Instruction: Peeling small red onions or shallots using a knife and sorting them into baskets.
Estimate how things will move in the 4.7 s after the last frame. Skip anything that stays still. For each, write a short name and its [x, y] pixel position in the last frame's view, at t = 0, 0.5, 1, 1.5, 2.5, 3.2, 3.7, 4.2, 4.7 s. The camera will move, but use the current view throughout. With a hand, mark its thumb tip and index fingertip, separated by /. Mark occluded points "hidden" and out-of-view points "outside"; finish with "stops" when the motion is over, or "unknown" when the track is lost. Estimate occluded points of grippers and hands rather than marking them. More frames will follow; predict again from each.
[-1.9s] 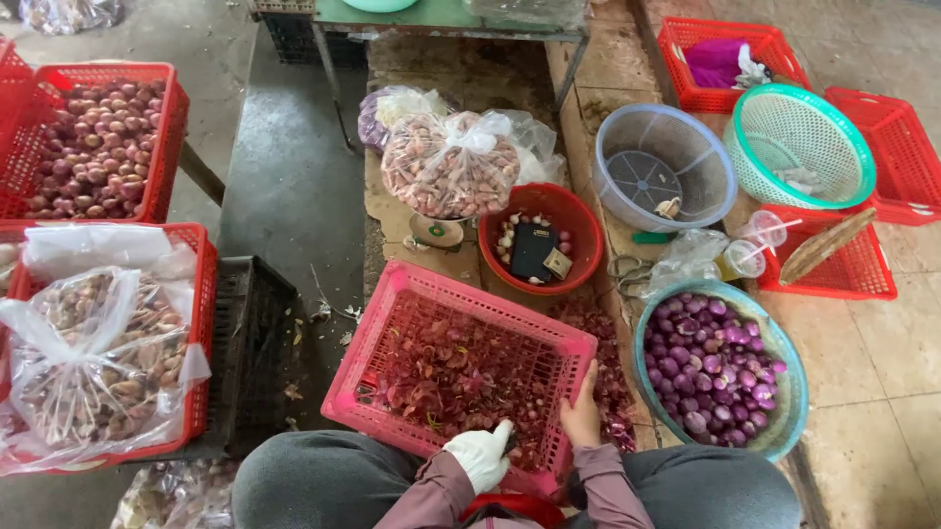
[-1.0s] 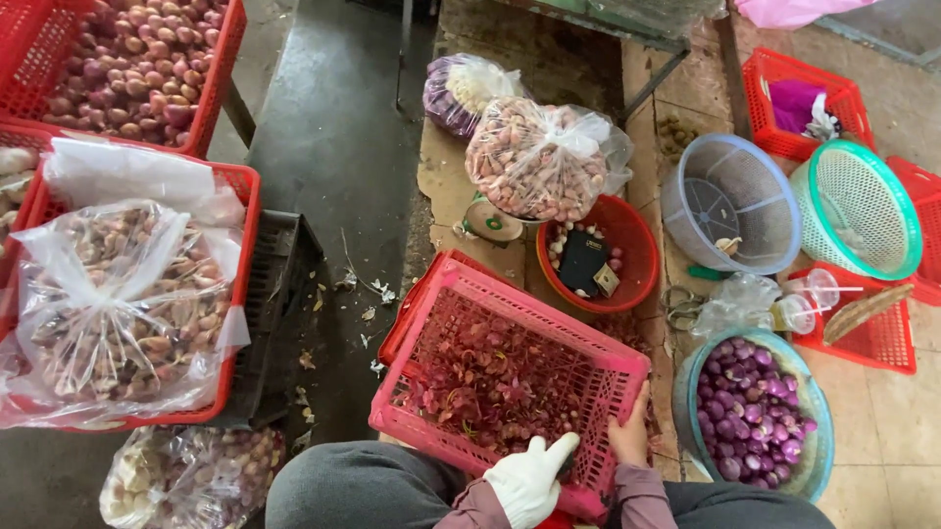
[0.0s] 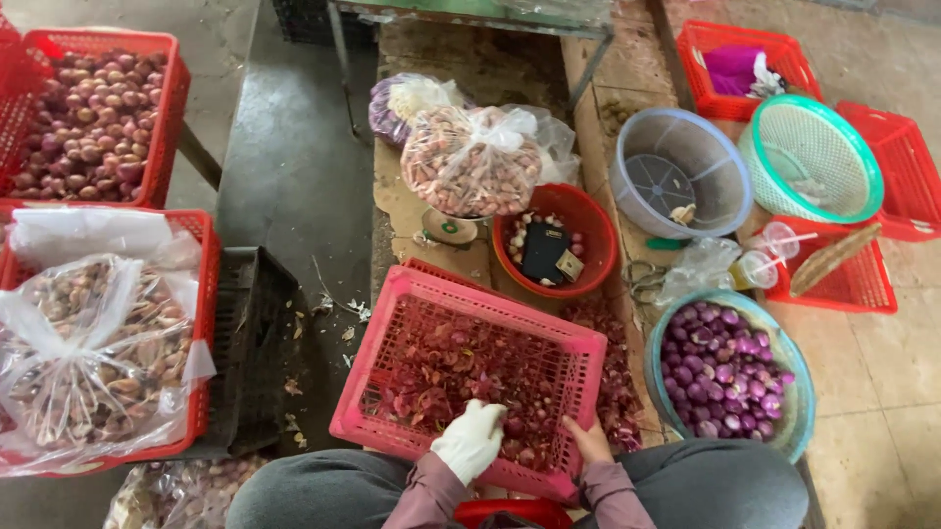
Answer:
left hand: [496, 428]/[503, 412] [479, 402]/[472, 372] [482, 386]/[472, 356] [502, 426]/[505, 381] [486, 399]/[488, 399] [509, 428]/[516, 376] [497, 416]/[495, 366] [485, 400]/[489, 379] [487, 403]/[496, 370]
right hand: [566, 418]/[573, 404] [526, 397]/[519, 387] [489, 430]/[494, 400] [516, 396]/[513, 377] [502, 402]/[497, 392] [522, 400]/[513, 372] [529, 398]/[516, 375] [504, 399]/[502, 380] [521, 400]/[517, 369]

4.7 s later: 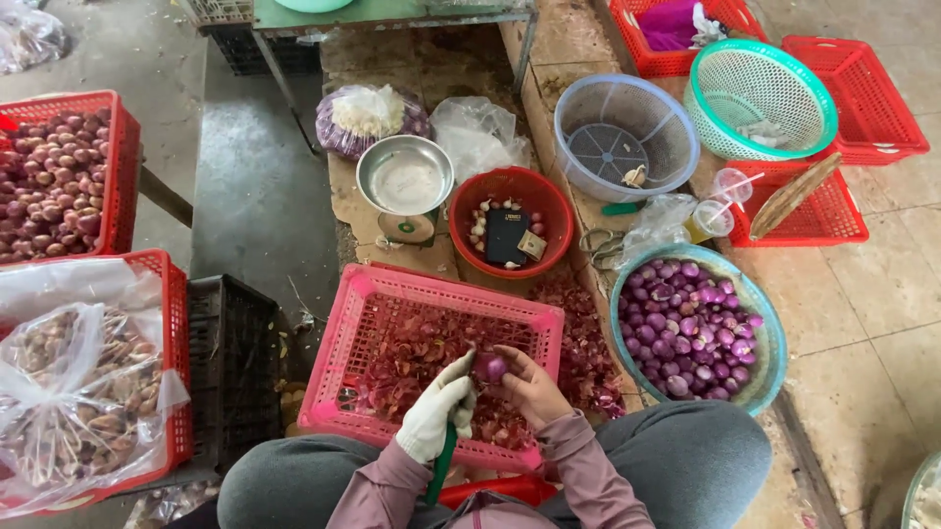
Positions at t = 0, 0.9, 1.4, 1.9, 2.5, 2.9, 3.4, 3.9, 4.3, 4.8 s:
left hand: [464, 383]/[471, 351] [437, 366]/[427, 344] [445, 368]/[434, 349] [460, 384]/[470, 353] [479, 396]/[475, 356] [461, 375]/[469, 361] [476, 391]/[486, 364] [475, 395]/[478, 357] [450, 374]/[456, 362] [444, 372]/[445, 358]
right hand: [503, 376]/[496, 347] [494, 373]/[492, 360] [493, 389]/[491, 376] [502, 362]/[493, 352] [496, 366]/[491, 358] [497, 367]/[484, 358] [498, 365]/[491, 354] [497, 371]/[494, 354] [498, 372]/[490, 357] [613, 333]/[611, 324]

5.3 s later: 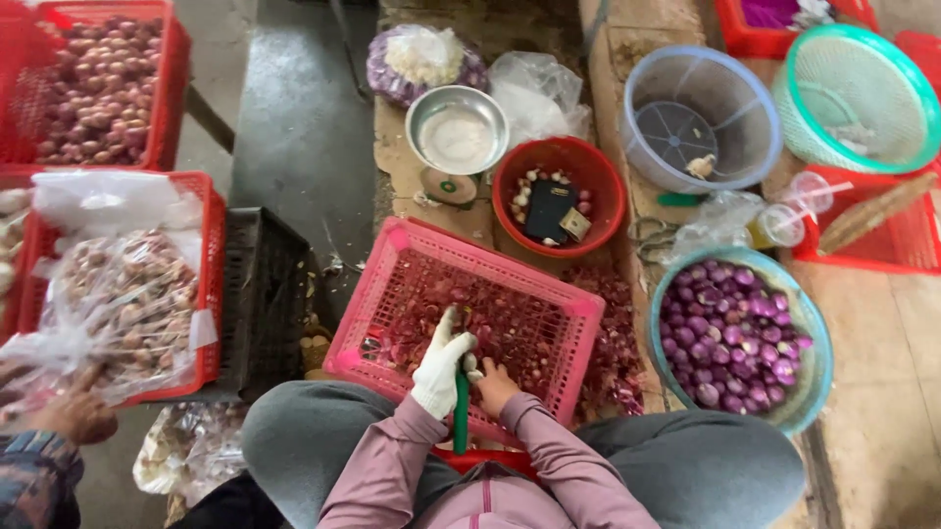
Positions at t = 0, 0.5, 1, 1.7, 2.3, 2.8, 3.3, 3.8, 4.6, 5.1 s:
green-handled knife: [460, 381] [464, 381] [472, 391] [480, 396] [489, 395] [484, 398] [471, 388] [487, 396] [497, 391] [497, 391]
left hand: [472, 339]/[450, 310] [473, 338]/[460, 313] [493, 353]/[477, 316] [496, 358]/[501, 320] [510, 376]/[516, 330] [508, 356]/[510, 342] [483, 339]/[484, 321] [507, 364]/[512, 326] [515, 371]/[523, 332] [517, 375]/[521, 331]
right hand: [483, 400]/[472, 379] [502, 391]/[486, 353] [509, 339]/[514, 330] [532, 346]/[518, 327] [530, 349]/[528, 324] [529, 348]/[523, 339] [532, 349]/[518, 329] [536, 342]/[533, 331] stops

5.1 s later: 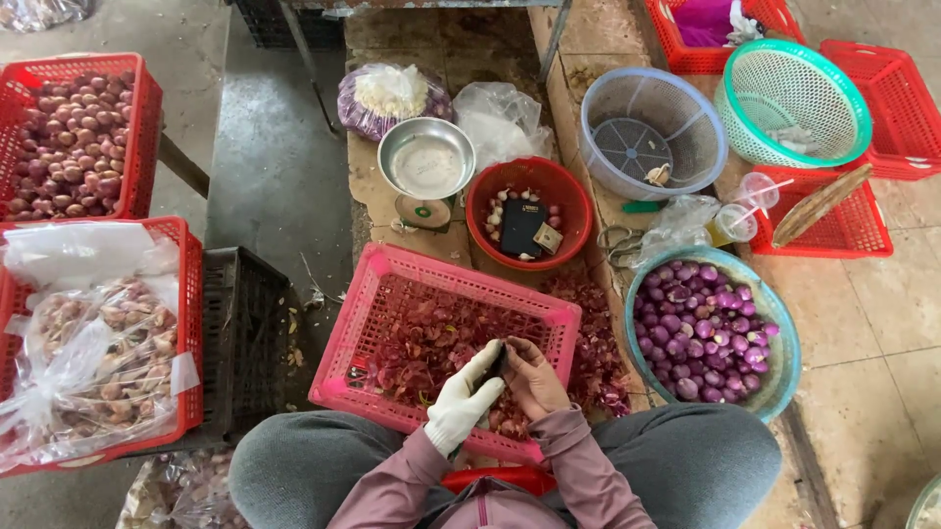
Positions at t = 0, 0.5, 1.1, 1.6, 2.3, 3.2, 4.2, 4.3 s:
green-handled knife: [476, 404] [465, 411] [476, 410] [463, 416] [465, 418] [448, 407] [473, 405] [460, 411]
left hand: [494, 386]/[495, 343] [476, 369]/[474, 334] [493, 393]/[499, 351] [483, 386]/[482, 333] [481, 377]/[480, 342] [455, 361]/[443, 323] [489, 383]/[485, 343] [473, 370]/[469, 335]

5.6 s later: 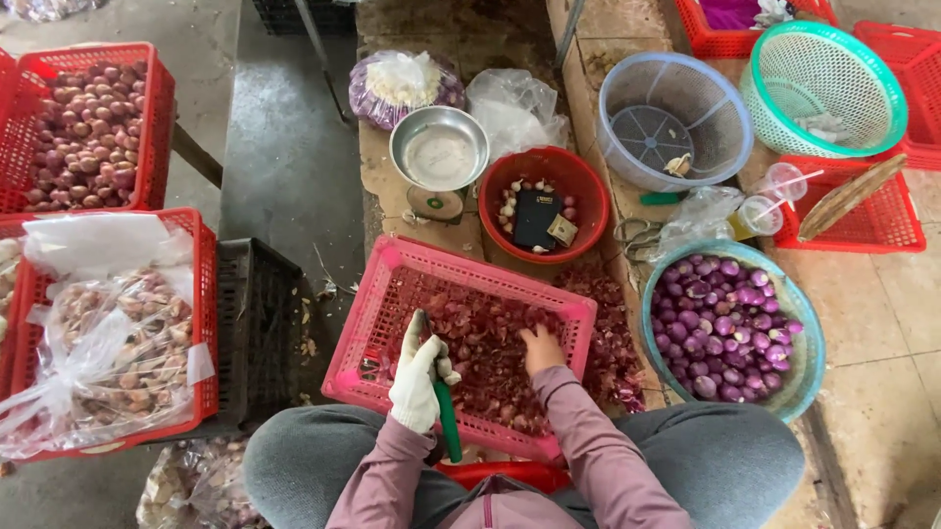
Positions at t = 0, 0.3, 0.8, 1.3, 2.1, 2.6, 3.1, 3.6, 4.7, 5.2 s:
green-handled knife: [438, 386] [441, 394] [460, 401] [486, 399] [472, 402] [483, 401] [490, 402] [483, 409] [458, 394] [457, 392]
small red shallot: hidden hidden [496, 345] [517, 354] [504, 356] [512, 357] [513, 347] [511, 348] [611, 319] hidden
left hand: [433, 339]/[418, 314] [437, 350]/[422, 320] [472, 360]/[457, 323] [504, 384]/[507, 346] [485, 362]/[487, 341] [501, 382]/[504, 348] [509, 383]/[507, 338] [498, 373]/[502, 340] [459, 344]/[458, 319] [451, 343]/[438, 313]
right hand: [533, 350]/[520, 332] [475, 352]/[463, 343] [490, 349]/[493, 342] [516, 360]/[519, 353] [511, 367]/[504, 340] [519, 360]/[517, 346] [523, 352]/[517, 339] [526, 346]/[515, 327] [623, 334]/[629, 323] [469, 346]/[459, 346]

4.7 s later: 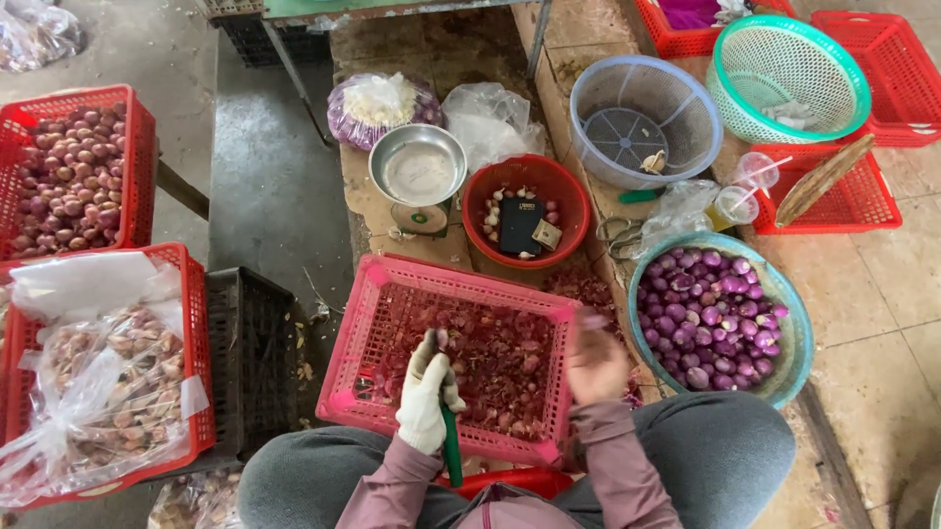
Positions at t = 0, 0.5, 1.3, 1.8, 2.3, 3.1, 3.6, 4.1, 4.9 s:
green-handled knife: [444, 408] [444, 406] [475, 398] [461, 422] [474, 406] [475, 409] [469, 430] [461, 424] [427, 410]
left hand: [441, 359]/[439, 333] [434, 358]/[420, 329] [490, 383]/[479, 341] [474, 381]/[482, 355] [488, 389]/[485, 346] [488, 394]/[488, 357] [479, 384]/[482, 362] [473, 382]/[465, 337] [414, 363]/[402, 334]
right hand: [604, 335]/[609, 323] [457, 359]/[448, 360] [503, 352]/[495, 340] [501, 357]/[488, 345] [509, 356]/[503, 348] [501, 371]/[504, 356] [504, 366]/[490, 343] [517, 358]/[511, 342] [452, 365]/[444, 357]

